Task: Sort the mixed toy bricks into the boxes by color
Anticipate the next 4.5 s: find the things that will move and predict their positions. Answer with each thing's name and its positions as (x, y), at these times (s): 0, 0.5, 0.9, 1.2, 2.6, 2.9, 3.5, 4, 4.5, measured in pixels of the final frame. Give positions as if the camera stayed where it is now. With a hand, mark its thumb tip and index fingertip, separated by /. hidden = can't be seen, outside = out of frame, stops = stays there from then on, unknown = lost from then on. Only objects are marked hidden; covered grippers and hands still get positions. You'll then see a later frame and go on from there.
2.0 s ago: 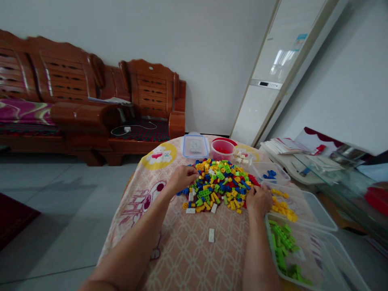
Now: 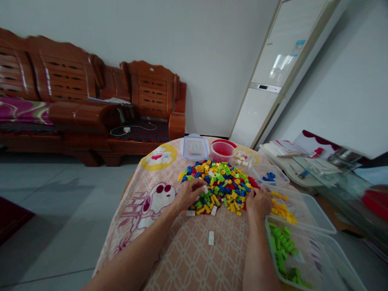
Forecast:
white toy brick: (205, 189) (229, 167) (238, 160) hidden hidden hidden hidden hidden hidden
white toy brick: (191, 199) (191, 199) (191, 199) (191, 199) (226, 175) (240, 157) hidden hidden hidden
white toy brick: (190, 213) (190, 213) (190, 213) (190, 213) (190, 213) (190, 213) (190, 213) (193, 213) (201, 200)
left hand: (204, 188)/(206, 186) (229, 168)/(229, 166) (235, 165)/(238, 159) (204, 179)/(206, 181) (225, 174)/(229, 173) (239, 161)/(242, 157) (197, 192)/(194, 196) (193, 218)/(200, 206) (203, 201)/(205, 201)

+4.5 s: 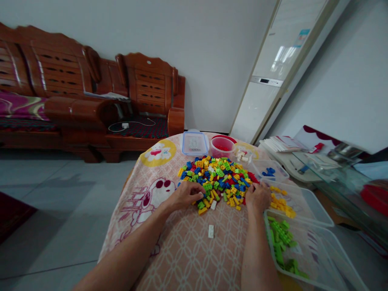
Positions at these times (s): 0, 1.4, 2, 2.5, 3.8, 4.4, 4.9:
white toy brick: (214, 205) (214, 205) (220, 193) (224, 184) hidden hidden hidden
white toy brick: (211, 231) (211, 231) (211, 231) (211, 231) (213, 230) (231, 180) hidden
left hand: (203, 196)/(204, 196) (216, 196)/(218, 198) (212, 206)/(217, 206) (226, 186)/(229, 185) (216, 236)/(218, 233) (232, 184)/(235, 183) (229, 166)/(235, 155)

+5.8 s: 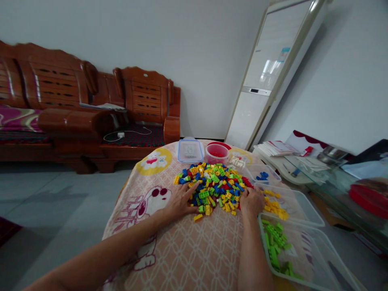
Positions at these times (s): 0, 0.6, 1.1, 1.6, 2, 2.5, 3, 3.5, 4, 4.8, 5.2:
blue toy brick: hidden hidden hidden hidden hidden hidden hidden (246, 176) (256, 174) hidden hidden
left hand: (197, 208)/(199, 182) (224, 180)/(228, 168) (209, 230)/(222, 214) (223, 188)/(232, 183) (200, 167)/(203, 163) stops
right hand: (248, 190)/(246, 190) (247, 190)/(246, 189) (248, 191)/(246, 189) (249, 191)/(247, 188) (250, 193)/(248, 187) (249, 179)/(246, 178) (242, 187)/(239, 184) (248, 179)/(246, 178) (255, 177)/(259, 170) (283, 214)/(280, 214) (278, 196)/(275, 196)

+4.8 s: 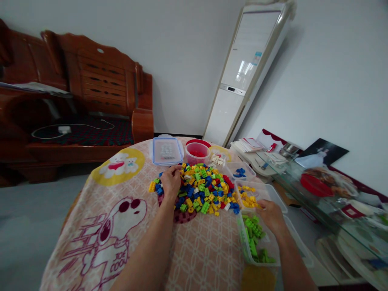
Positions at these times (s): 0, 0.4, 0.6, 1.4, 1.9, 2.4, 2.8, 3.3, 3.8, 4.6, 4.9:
blue toy brick: hidden hidden hidden hidden hidden hidden hidden hidden hidden (227, 174) (239, 172)
left hand: (177, 171)/(181, 167) (177, 171)/(181, 167) (176, 171)/(181, 167) (176, 171)/(181, 167) (176, 171)/(181, 168) (176, 171)/(181, 167) (184, 170)/(188, 167) (191, 172)/(195, 170) stops
right hand: (259, 208)/(256, 208) (254, 192)/(252, 192) (244, 191)/(243, 194) (248, 167)/(246, 167) (221, 194)/(220, 193) (232, 177)/(234, 174) (237, 178)/(239, 170) (212, 177)/(211, 178) (206, 180)/(208, 182) (230, 172)/(229, 172) (235, 174)/(239, 169)

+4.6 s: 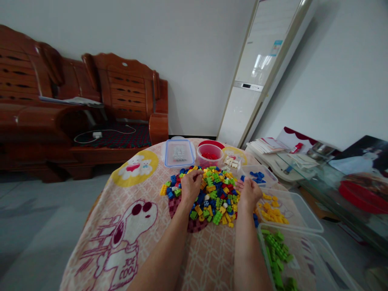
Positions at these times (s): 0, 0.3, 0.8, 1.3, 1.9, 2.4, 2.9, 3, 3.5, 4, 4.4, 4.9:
blue toy brick: (242, 179) (256, 177) hidden hidden hidden hidden hidden hidden hidden hidden hidden hidden
left hand: (200, 176)/(204, 173) (200, 176)/(204, 173) (199, 176)/(203, 173) (199, 175)/(203, 173) (199, 175)/(203, 173) (199, 176)/(203, 173) (200, 176)/(203, 173) (200, 175)/(204, 173) (199, 176)/(203, 173) (199, 176)/(203, 173) (199, 176)/(203, 173) (187, 177)/(189, 174)
right hand: (246, 177)/(244, 175) (252, 179)/(257, 173) (237, 188)/(234, 189) (233, 190)/(233, 190) (237, 187)/(237, 188) (241, 188)/(238, 190) (233, 190)/(233, 194) (233, 188)/(234, 192) (232, 190)/(232, 193) (232, 193)/(231, 197) (231, 193)/(231, 195) (240, 181)/(244, 179)

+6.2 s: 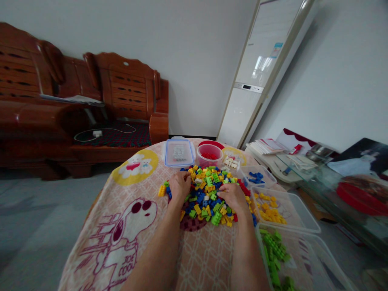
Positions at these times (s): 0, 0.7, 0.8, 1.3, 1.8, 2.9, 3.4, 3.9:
blue toy brick: hidden (238, 180) (249, 178) hidden hidden hidden hidden hidden
right hand: (219, 194)/(218, 193) (238, 178)/(240, 180) (246, 179)/(250, 178) (233, 184)/(230, 184) (224, 198)/(223, 196) (252, 181)/(255, 184) (240, 180)/(239, 180) unknown

